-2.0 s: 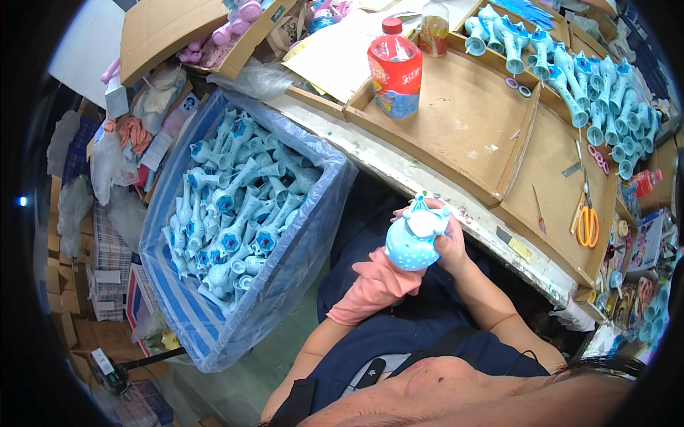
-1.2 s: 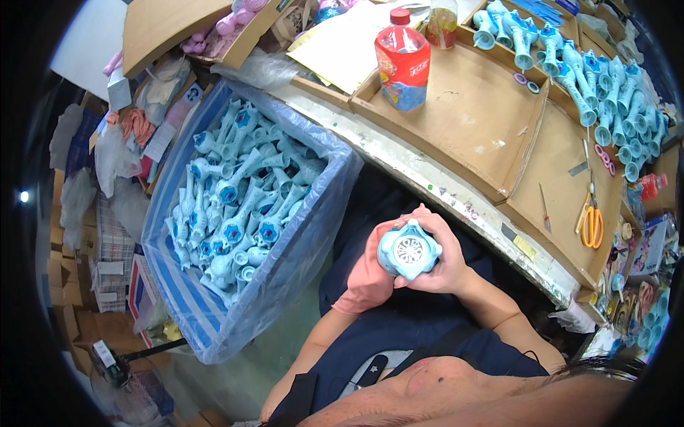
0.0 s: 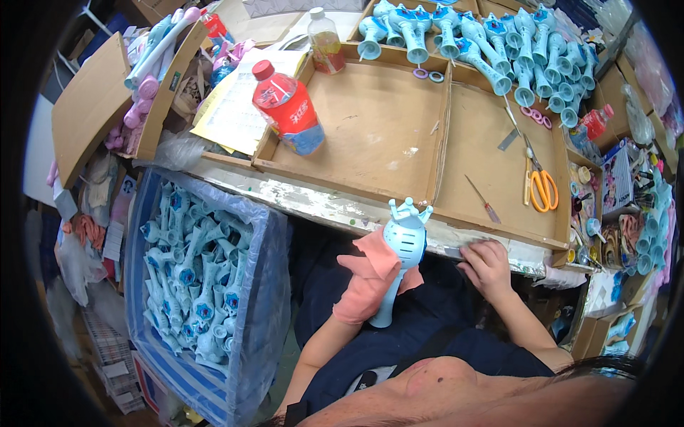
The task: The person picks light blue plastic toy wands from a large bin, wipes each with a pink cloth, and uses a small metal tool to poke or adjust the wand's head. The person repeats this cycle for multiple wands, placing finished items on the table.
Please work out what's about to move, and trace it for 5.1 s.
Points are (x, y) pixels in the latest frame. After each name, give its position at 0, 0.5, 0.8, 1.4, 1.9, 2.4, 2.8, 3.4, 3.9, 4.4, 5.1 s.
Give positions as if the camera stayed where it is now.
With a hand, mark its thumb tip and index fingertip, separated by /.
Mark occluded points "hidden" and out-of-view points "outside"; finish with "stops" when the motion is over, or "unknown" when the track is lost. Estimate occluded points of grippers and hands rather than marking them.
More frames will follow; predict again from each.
light blue toy wand: (400, 256) (404, 254) (406, 255) (408, 253) (407, 253) (394, 252) (392, 276) (317, 256) (331, 258) (370, 238) (459, 16)
pink cloth: (371, 278) (377, 275) (378, 275) (380, 274) (380, 273) (365, 274) (352, 281) (311, 286) (303, 293) (316, 285) (242, 340)
small knife with yellowish handle: (462, 254) (452, 214) (450, 199) (450, 208) (450, 206) (467, 208) (460, 237) (470, 239) stops
left hand: (383, 263)/(386, 244) (395, 253)/(396, 237) (409, 257)/(407, 240) (408, 254)/(408, 246) (410, 255)/(409, 238) (411, 262)/(397, 235) (404, 277)/(394, 247) (267, 252)/(331, 244) (257, 255)/(314, 240) (355, 249)/(344, 241) (204, 331)/(229, 316)
right hand: (461, 267)/(465, 249) (438, 217)/(441, 213) (444, 207)/(450, 202) (441, 213)/(446, 211) (439, 209)/(442, 206) (458, 210)/(461, 209) (456, 241)/(463, 234) (382, 304)/(378, 270) (396, 266)/(373, 295) (424, 281)/(410, 274) (475, 24)/(480, 25)

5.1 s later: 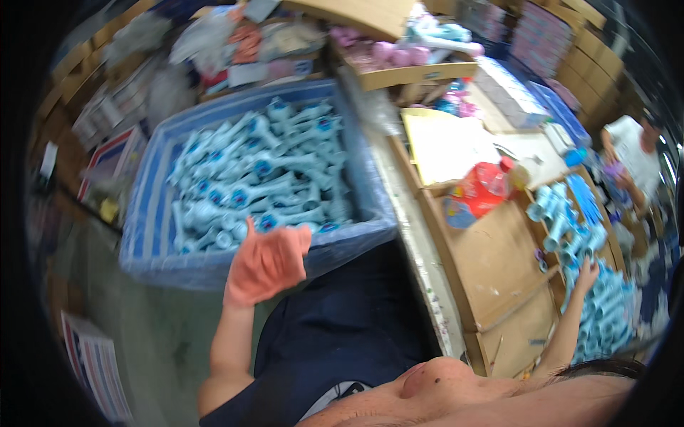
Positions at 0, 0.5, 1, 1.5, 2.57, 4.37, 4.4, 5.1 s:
light blue toy wand: hidden (324, 195) (319, 203) (306, 179) (362, 266) (366, 316) (369, 316) (387, 320)
pink cloth: (269, 260) (239, 185) (255, 187) (232, 181) (325, 271) (347, 273) (346, 272) (349, 294)
left hand: (252, 218)/(286, 237) (272, 168)/(247, 157) (249, 164)/(243, 162) (240, 157)/(238, 163) (359, 241)/(378, 256) (370, 266)/(375, 266) (367, 263)/(375, 262) (398, 310)/(404, 297)
right hand: (590, 256)/(591, 259) (414, 250)/(407, 243) (323, 232)/(318, 218) (326, 240)/(339, 206) (349, 304)/(368, 300) (368, 359)/(386, 352) (368, 358)/(386, 352) (386, 332)/(395, 322)

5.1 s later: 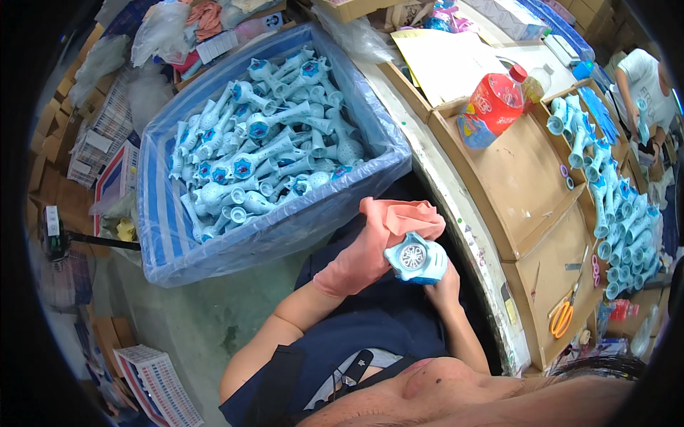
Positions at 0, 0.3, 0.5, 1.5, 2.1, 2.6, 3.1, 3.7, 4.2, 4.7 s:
light blue toy wand: (420, 262) (423, 271) (424, 271) (417, 264) (401, 244) (396, 220) (450, 233) (450, 240) stops
pink cloth: (374, 241) (372, 249) (370, 248) (362, 243) (350, 234) (381, 250) (402, 268) (403, 273) (392, 268) (408, 276)
left hand: (430, 250)/(434, 235) (425, 251)/(440, 230) (424, 246)/(442, 232) (409, 241)/(419, 223) (408, 221)/(400, 208) (399, 240)/(411, 216) (434, 277)/(443, 260) (438, 276)/(430, 268) (428, 280)/(431, 266) (449, 276)/(445, 281)
right hand: (421, 272)/(429, 260) (420, 264)/(428, 255) (425, 264)/(433, 256) (441, 267)/(447, 261) (400, 292)/(404, 289) (386, 277)/(389, 249) (464, 216)/(473, 195) (474, 221)/(478, 199) (468, 224)/(476, 204) (452, 218)/(482, 206)

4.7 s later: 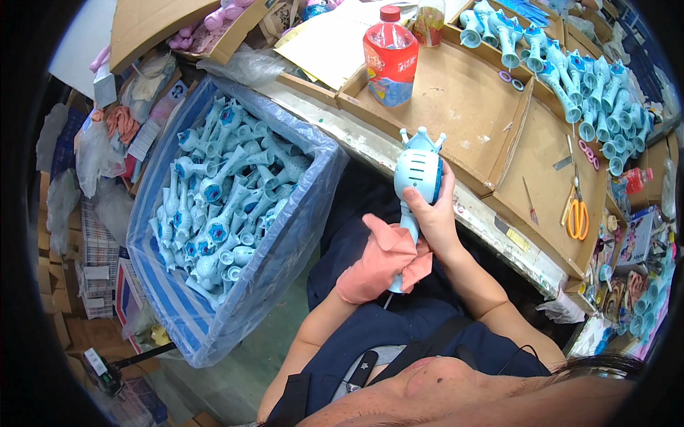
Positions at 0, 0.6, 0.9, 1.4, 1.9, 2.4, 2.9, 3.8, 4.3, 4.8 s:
light blue toy wand: (414, 203) (410, 205) (410, 207) (410, 221) (429, 210) (365, 234) (366, 223) (385, 241) stops
pink cloth: (385, 262) (383, 265) (375, 255) (382, 266) (379, 261) (324, 239) (340, 264) (339, 246) (356, 250) (345, 252)
left hand: (424, 244)/(425, 248) (422, 254)/(416, 255) (405, 241)/(398, 232) (424, 253)/(413, 228) (372, 214)/(419, 251) (344, 211)/(356, 193) (355, 215)/(367, 209) (327, 195)/(369, 184) (383, 244)/(390, 219) (384, 218)/(394, 213)
right hand: (400, 187)/(432, 156) (411, 194)/(425, 162) (417, 204)/(416, 174) (434, 211)/(407, 190) (450, 204)/(409, 194) (384, 253)/(384, 210) (387, 245)/(391, 205) (380, 265)/(390, 260) (380, 262)/(404, 246) (381, 265)/(399, 246)

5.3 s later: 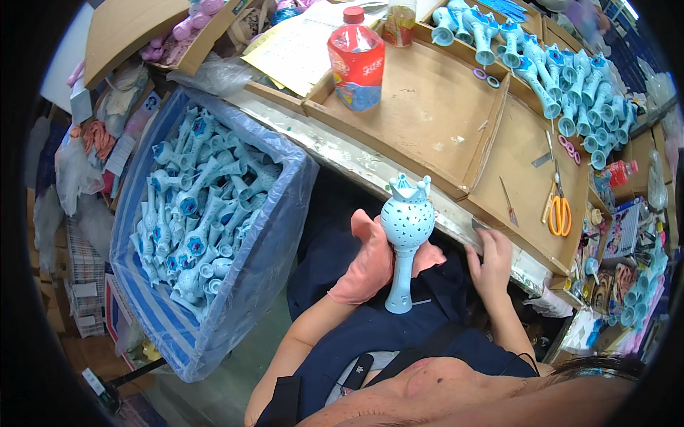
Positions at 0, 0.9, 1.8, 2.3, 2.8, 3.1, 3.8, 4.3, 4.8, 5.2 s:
light blue toy wand: (406, 239) (438, 238) (436, 237) (439, 235) (436, 235) (432, 237) (434, 236) (433, 238) (424, 241) (430, 239)
pink cloth: (369, 260) (402, 258) (400, 258) (407, 252) (405, 252) (401, 254) (403, 253) (402, 256) (391, 260) (397, 258)
small knife with yellowish handle: (486, 230) (490, 229) (486, 228) (490, 225) (494, 221) (489, 229) (486, 233) (507, 208) (507, 189) (500, 194)
left hand: (385, 218)/(409, 215) (452, 251)/(447, 239) (447, 248)/(444, 236) (417, 209)/(451, 228) (407, 208)/(456, 231) (418, 212)/(444, 234) (407, 207)/(449, 233) (416, 218)/(438, 231) (418, 230)/(421, 236) (426, 222)/(435, 248)
right hand: (466, 249)/(477, 233) (465, 232)/(472, 228) (457, 239)/(462, 236) (460, 231)/(469, 230) (464, 231)/(473, 227) (461, 235)/(469, 234) (459, 240)/(467, 236) (482, 216)/(489, 214) (479, 201)/(485, 198) (474, 197)/(480, 196)

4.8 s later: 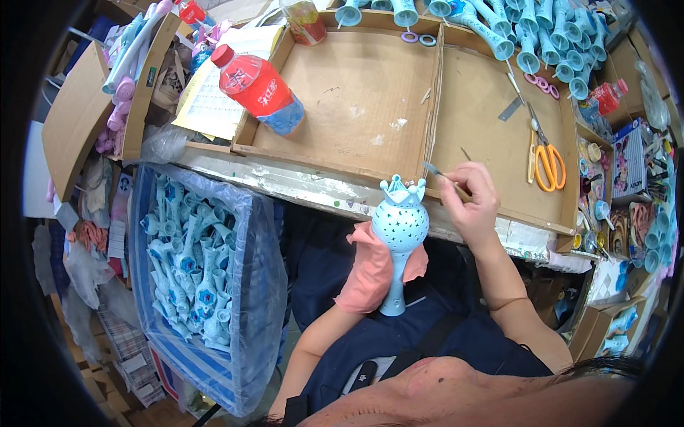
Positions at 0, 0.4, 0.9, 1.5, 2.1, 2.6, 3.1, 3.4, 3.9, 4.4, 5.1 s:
light blue toy wand: (400, 240) (400, 240) (397, 239) (394, 240) (388, 239) (400, 225) (377, 196) (378, 171) (386, 171) stops
pink cloth: (370, 269) (369, 270) (367, 268) (365, 268) (361, 264) (373, 264) (365, 254) (366, 242) (375, 238) stops
small knife with yellowish handle: (449, 183) (442, 191) (435, 183) (429, 184) (518, 155) (510, 158) (510, 167) stops
thin red-handled screwdriver: (468, 157) (468, 157) (468, 157) (468, 157) (468, 157) (487, 159) (437, 249) (433, 249) (443, 244) (439, 244) (449, 237)
left hand: (387, 233)/(397, 233) (388, 226)/(410, 247) (359, 228)/(412, 254) (352, 227)/(415, 250) (372, 232)/(418, 254) (416, 237)/(413, 230) (374, 215)/(410, 219) (389, 217)/(408, 211) (417, 222)/(411, 231) (418, 228)/(417, 220) (419, 214)/(414, 225)
right hand: (436, 190)/(442, 185) (430, 188)/(436, 185) (425, 185)/(434, 181) (413, 193)/(421, 189) (517, 157)/(524, 155) (488, 173)/(498, 177) (457, 251)/(446, 245) (448, 252)/(448, 239) (462, 253)/(465, 241) (459, 254)/(462, 243) (459, 244)/(462, 234)

